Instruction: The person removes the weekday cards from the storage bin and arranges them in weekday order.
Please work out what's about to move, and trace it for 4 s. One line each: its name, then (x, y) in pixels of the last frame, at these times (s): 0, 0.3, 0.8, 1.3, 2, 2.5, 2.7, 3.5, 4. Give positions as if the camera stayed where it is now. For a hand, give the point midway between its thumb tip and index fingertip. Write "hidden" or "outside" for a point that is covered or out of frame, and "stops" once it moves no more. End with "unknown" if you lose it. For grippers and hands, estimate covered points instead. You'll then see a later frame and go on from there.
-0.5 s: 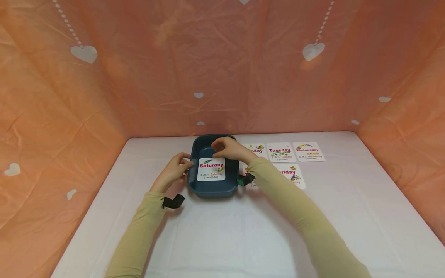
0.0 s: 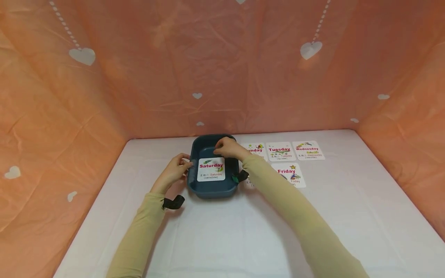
Saturday flashcard: (211, 169) (211, 169) (211, 169) (210, 170) (210, 172) (210, 168) (211, 166) (210, 164) (213, 159)
right hand: (212, 150) (213, 153) (213, 152) (215, 161) (215, 161) (215, 159) (216, 159) (218, 154) (219, 148)

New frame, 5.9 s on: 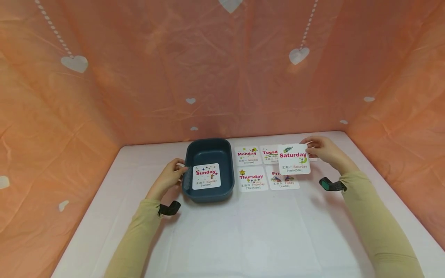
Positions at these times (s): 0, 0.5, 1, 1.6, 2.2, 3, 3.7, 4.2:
Saturday flashcard: (293, 159) (314, 167) (315, 171) (312, 174) (312, 174) (311, 174) (311, 174) hidden
right hand: (301, 147) (319, 156) (319, 162) (316, 165) (317, 166) (316, 166) (291, 144) (256, 138)

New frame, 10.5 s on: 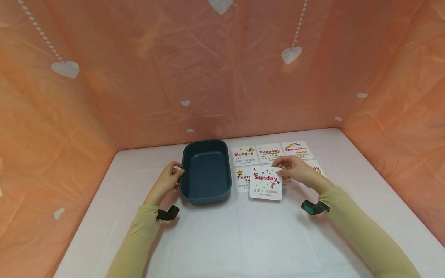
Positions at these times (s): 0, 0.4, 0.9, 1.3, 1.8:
Sunday flashcard: (266, 183) (263, 196) (260, 203) (258, 206) (257, 206)
right hand: (272, 171) (268, 184) (263, 190) (261, 194) (260, 195)

